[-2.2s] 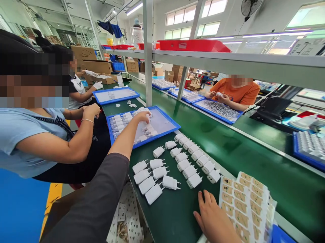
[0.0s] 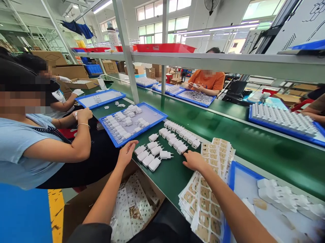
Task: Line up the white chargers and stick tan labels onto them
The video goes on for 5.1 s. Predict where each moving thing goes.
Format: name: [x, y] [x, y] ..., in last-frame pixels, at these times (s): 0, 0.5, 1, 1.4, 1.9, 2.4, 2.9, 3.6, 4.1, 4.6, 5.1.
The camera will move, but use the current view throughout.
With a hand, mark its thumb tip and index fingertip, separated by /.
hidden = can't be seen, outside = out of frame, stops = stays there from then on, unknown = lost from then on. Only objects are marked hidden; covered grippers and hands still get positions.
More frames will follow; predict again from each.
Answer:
white charger: [165, 155] [165, 155] [165, 155] [165, 155] [165, 155] [165, 155] [165, 155] [155, 143] [162, 147] [169, 152] [169, 152]
white charger: [154, 164] [154, 164] [154, 164] [154, 164] [154, 164] [154, 164] [154, 164] [154, 164] [154, 164] [151, 165] [145, 160]
white charger: [148, 160] [148, 160] [148, 160] [148, 160] [148, 160] [148, 160] [148, 160] [148, 160] [148, 160] [146, 161] [141, 155]
left hand: [135, 144]/[139, 141] [133, 155]/[135, 148] [133, 159]/[132, 150] [131, 154]/[141, 146] [132, 156]/[143, 149] [144, 147]/[148, 142] [149, 147]/[148, 141] [147, 152]/[149, 145] [143, 146]/[145, 141] [140, 151]/[140, 146] [136, 146]/[134, 139]
right hand: [184, 162]/[185, 157] [182, 164]/[185, 159] [181, 164]/[184, 158] [181, 164]/[183, 157] [181, 164]/[183, 157] [180, 165]/[183, 157] [174, 161]/[175, 157] [154, 144]/[151, 141] [158, 150]/[151, 145] [156, 166]/[146, 158] [150, 163]/[143, 153]

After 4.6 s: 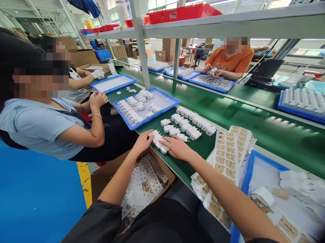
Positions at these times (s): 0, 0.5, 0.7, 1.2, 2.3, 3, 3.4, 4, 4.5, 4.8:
white charger: [182, 138] [182, 138] [182, 138] [182, 138] [182, 138] [182, 138] [182, 138] [179, 139] [171, 132] [172, 127]
white charger: [165, 148] [158, 143] [158, 143] [158, 139] [142, 141] [155, 141] [158, 140] stops
white charger: [159, 144] [155, 139] [154, 138] [154, 136] [147, 137] [151, 137] [154, 137] hidden hidden hidden
white charger: [156, 138] [152, 135] [152, 133] [150, 132] [151, 133] [150, 132] [151, 133] hidden hidden hidden
white charger: [153, 134] [149, 130] [149, 130] [147, 128] hidden hidden hidden hidden hidden hidden
white charger: [174, 132] [174, 132] [174, 132] [174, 132] [174, 132] [174, 132] [174, 132] [174, 132] [168, 127] [166, 124]
white charger: [169, 128] [169, 128] [169, 128] [169, 128] hidden hidden hidden [169, 127] [164, 124] [162, 121]
left hand: [153, 135]/[154, 131] [150, 130]/[148, 124] [151, 134]/[146, 124] [147, 131]/[145, 124] [141, 139]/[138, 139] [156, 143]/[144, 136] [158, 144]/[146, 134] [170, 128]/[170, 119] [166, 123]/[163, 118] [159, 122]/[157, 115]
right hand: [170, 149]/[160, 141] [163, 147]/[157, 137] [165, 147]/[157, 136] [156, 142]/[158, 140] [152, 131]/[153, 128] [150, 128]/[149, 127] [153, 127]/[149, 127] [184, 141]/[179, 137] [176, 131]/[170, 129] [166, 139]/[161, 133]

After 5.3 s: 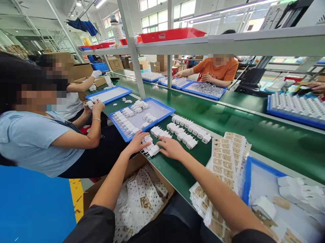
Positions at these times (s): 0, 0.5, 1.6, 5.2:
left hand: [150, 143]/[149, 135] [178, 131]/[177, 124] [158, 139]/[158, 132] [190, 165]/[187, 156]
right hand: [163, 148]/[159, 144] [182, 136]/[181, 133] [191, 139]/[188, 133] unknown

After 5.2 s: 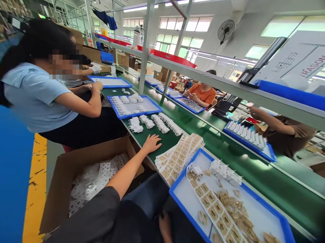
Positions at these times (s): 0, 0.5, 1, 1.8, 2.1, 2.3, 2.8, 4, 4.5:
white charger with dark trim: [197, 172] [197, 172] [197, 172] [195, 176] [201, 182] [195, 182] [192, 182] [192, 181] [193, 186]
left hand: [162, 144]/[162, 140] [161, 144]/[162, 141] [164, 143]/[165, 140] [194, 173]/[202, 180] [196, 184]/[208, 180] [193, 187]/[201, 179] [191, 188]/[196, 178] [190, 188]/[200, 180] [189, 183]/[197, 181]

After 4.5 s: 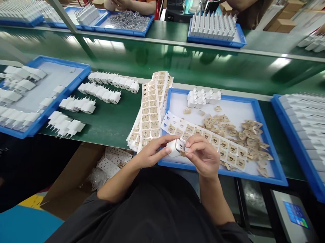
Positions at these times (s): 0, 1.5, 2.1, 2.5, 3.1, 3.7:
white charger with dark trim: [176, 147] [167, 134] [145, 41] [125, 34] [140, 53] [141, 56]
tan label: [186, 148] [182, 141] [165, 36] [150, 29] [150, 41] [147, 47]
left hand: [170, 149]/[178, 138] [170, 140]/[172, 125] [150, 38]/[151, 26] [127, 26]/[127, 19] [141, 39]/[147, 44] [143, 42]/[148, 50]
right hand: [189, 153]/[191, 153] [187, 143]/[186, 143] [169, 28]/[175, 30] [151, 18]/[159, 20] [150, 34]/[156, 38] [148, 41]/[151, 44]

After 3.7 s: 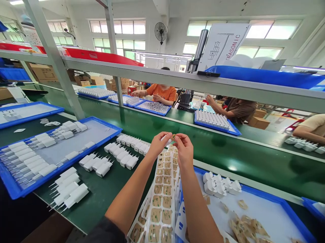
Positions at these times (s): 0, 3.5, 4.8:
white charger with dark trim: [167, 139] hidden [160, 117]
right hand: [176, 136]/[177, 136] [156, 146]/[153, 145] [157, 146]/[154, 145]

